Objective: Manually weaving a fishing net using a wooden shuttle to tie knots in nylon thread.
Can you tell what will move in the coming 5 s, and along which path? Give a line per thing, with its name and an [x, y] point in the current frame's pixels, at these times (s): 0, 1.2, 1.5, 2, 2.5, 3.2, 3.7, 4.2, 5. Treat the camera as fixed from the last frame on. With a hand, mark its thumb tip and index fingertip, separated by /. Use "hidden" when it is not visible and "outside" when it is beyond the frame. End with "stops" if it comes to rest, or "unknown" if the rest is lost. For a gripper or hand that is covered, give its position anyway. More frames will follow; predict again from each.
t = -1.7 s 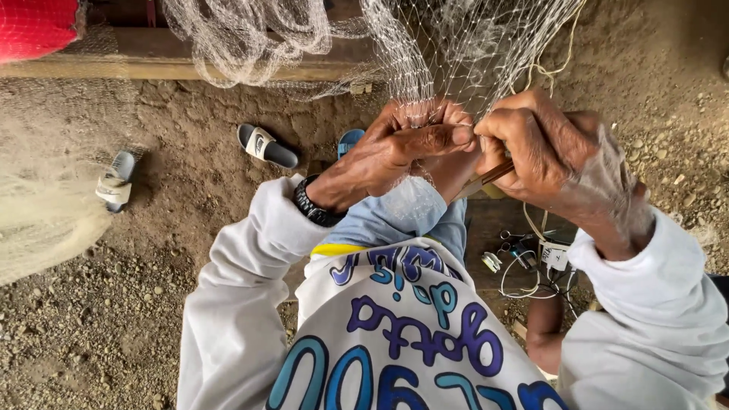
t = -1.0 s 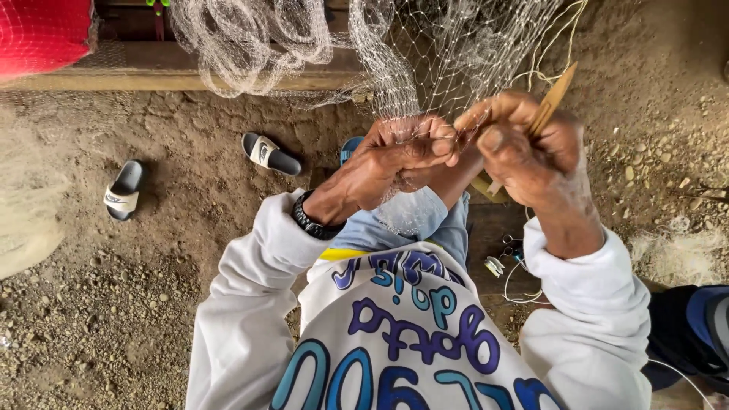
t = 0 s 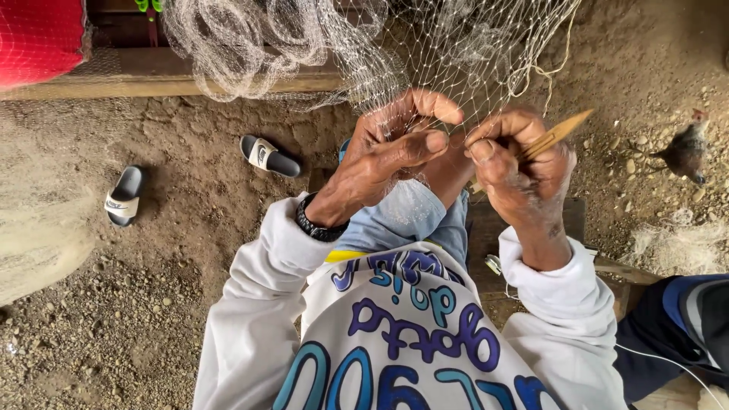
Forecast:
wooden netting shuttle: [538, 146] [526, 149] [520, 153] [534, 130] [549, 107] [544, 141] [543, 145] [542, 144] [595, 104]
white nylon fishing net: [433, 63] [413, 65] [412, 66] [418, 60] [416, 62] [430, 60] [439, 53] [432, 54] [417, 57]
left hand: [448, 143]/[468, 117] [421, 140]/[430, 144] [425, 129]/[439, 139] [424, 109]/[437, 123] [420, 116]/[418, 129] [419, 106]/[424, 117] [465, 119]/[468, 111] [459, 123]/[459, 102] [437, 128]/[447, 125]
right hand: [471, 142]/[474, 139] [464, 134]/[470, 136] [468, 124]/[469, 126] [471, 111]/[478, 111] [494, 113]/[484, 102] [484, 140]/[484, 131] [481, 131]/[485, 131] [481, 126]/[483, 129] [526, 94]/[527, 98]

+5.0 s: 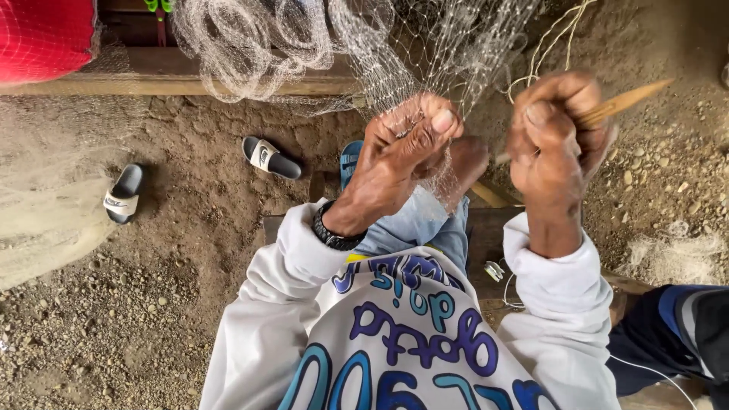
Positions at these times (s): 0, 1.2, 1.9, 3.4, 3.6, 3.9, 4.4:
wooden netting shuttle: [598, 112] [527, 138] [523, 142] [633, 221] [634, 233] [653, 154] [632, 132]
white nylon fishing net: [427, 63] [426, 57] [427, 62] [366, 41] [367, 47] [364, 62] [383, 57]
left hand: [445, 132]/[454, 129] [456, 121]/[461, 112] [449, 126]/[451, 141] [369, 87]/[394, 85] [373, 96]/[395, 98] [363, 120]/[387, 115] [383, 120]/[413, 109]
right hand: [531, 101]/[532, 105] [473, 132]/[477, 128] [472, 135]/[480, 128] [717, 249]/[708, 217] outside/[718, 237] [671, 139]/[677, 122] unknown

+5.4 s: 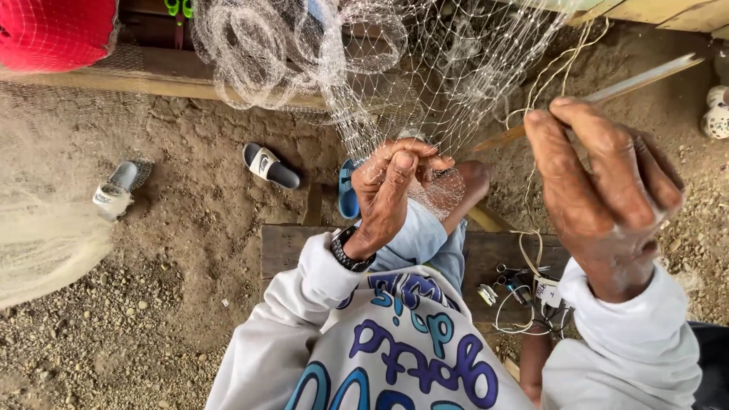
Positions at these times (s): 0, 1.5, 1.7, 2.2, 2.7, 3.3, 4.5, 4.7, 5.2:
wooden netting shuttle: [587, 102] [683, 293] [599, 301] [509, 314] [493, 294] [409, 301] [512, 189] [498, 180] [485, 178]
white nylon fishing net: [421, 80] [436, 103] [438, 110] [446, 122] [443, 125] [433, 123] [444, 107] stops
left hand: [405, 160]/[430, 151] [420, 160]/[438, 161] [424, 165]/[442, 166] [441, 181]/[453, 180] [415, 193]/[442, 190] [377, 180]/[436, 198] [461, 190]/[458, 184] [463, 197]/[461, 187] [465, 196]/[463, 184]
right hand: [539, 107]/[534, 116] [683, 292]/[697, 271] [585, 298]/[595, 280] [529, 293]/[527, 285] [517, 298]/[514, 287] [419, 314]/[416, 289] [528, 188]/[537, 181] [511, 175]/[515, 176] [500, 189]/[503, 182]

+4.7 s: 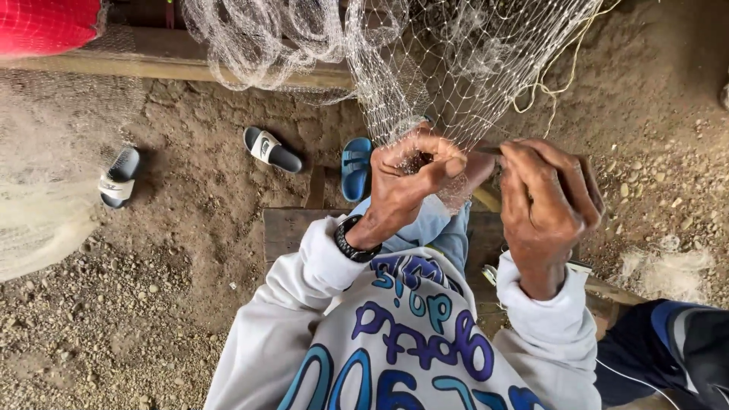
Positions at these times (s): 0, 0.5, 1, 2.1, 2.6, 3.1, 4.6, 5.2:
wooden netting shuttle: [497, 151] [484, 150] [449, 287] [470, 211] [471, 210] [491, 210] [511, 163] [555, 134]
white nylon fishing net: [439, 71] [438, 73] [457, 71] [467, 102] [462, 103] [460, 101] [436, 78] [454, 76]
left hand: [459, 170]/[457, 160] [460, 168]/[459, 156] [396, 128]/[487, 157] [490, 184]/[482, 159] [480, 174]/[477, 162] [475, 169]/[470, 162] [452, 154]/[450, 162] [448, 183]/[474, 168]
right hand: [511, 146]/[515, 147] [499, 161]/[503, 154] [490, 309]/[477, 316] [461, 222]/[452, 218] [462, 217]/[452, 213] [480, 222]/[471, 213] [471, 185]/[455, 199] [552, 120]/[549, 126]

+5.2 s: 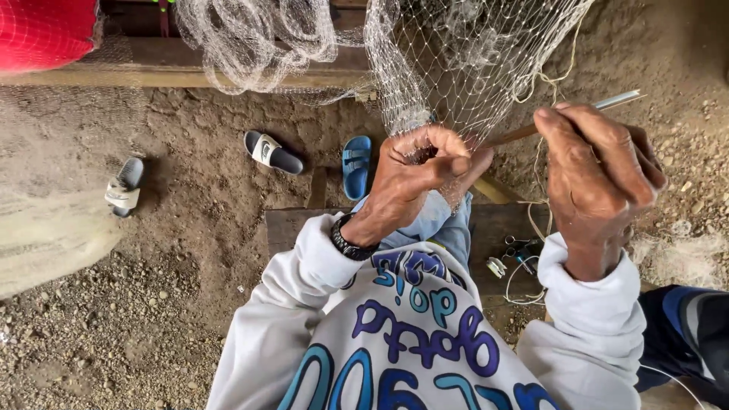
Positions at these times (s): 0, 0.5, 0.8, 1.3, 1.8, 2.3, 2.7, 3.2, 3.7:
wooden netting shuttle: [552, 122] [462, 180] [446, 263] [519, 218] [495, 222] [469, 226] [476, 207] [497, 174] [491, 165]
white nylon fishing net: [444, 68] [461, 70] [451, 60] [443, 69] [447, 75] [448, 75] [445, 77] [450, 73] [435, 69]
left hand: [443, 177]/[470, 160] [466, 169]/[475, 158] [466, 136]/[474, 139] [468, 166]/[469, 153] [449, 149]/[467, 142] [456, 150]/[467, 143] [463, 153]/[471, 142] [473, 154]/[474, 138] [446, 137]/[451, 127]
right hand: [549, 108]/[546, 114] [475, 154]/[478, 150] [444, 330]/[439, 329] [523, 216]/[508, 213] outside [463, 224]/[464, 210] [485, 199]/[484, 188] [507, 181]/[506, 170] [492, 170]/[491, 161]

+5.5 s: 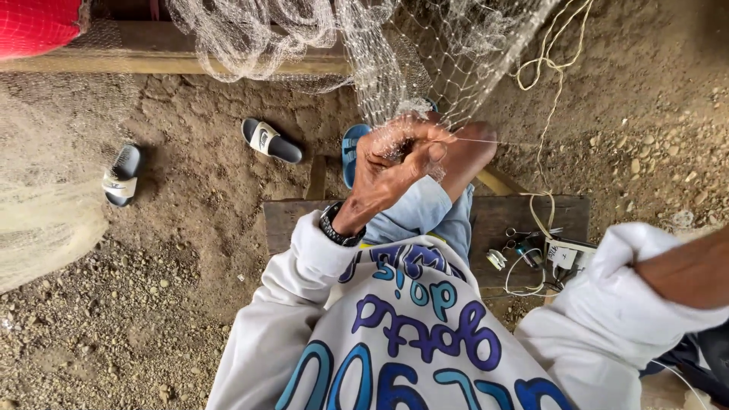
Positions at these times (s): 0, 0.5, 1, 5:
wooden netting shuttle: hidden [549, 333] [468, 332] [390, 308]
white nylon fishing net: [421, 63] [424, 57] [446, 63] [451, 65]
left hand: [434, 152]/[444, 137] [454, 153]/[454, 134] [434, 184]/[466, 170] [427, 169]/[433, 176]

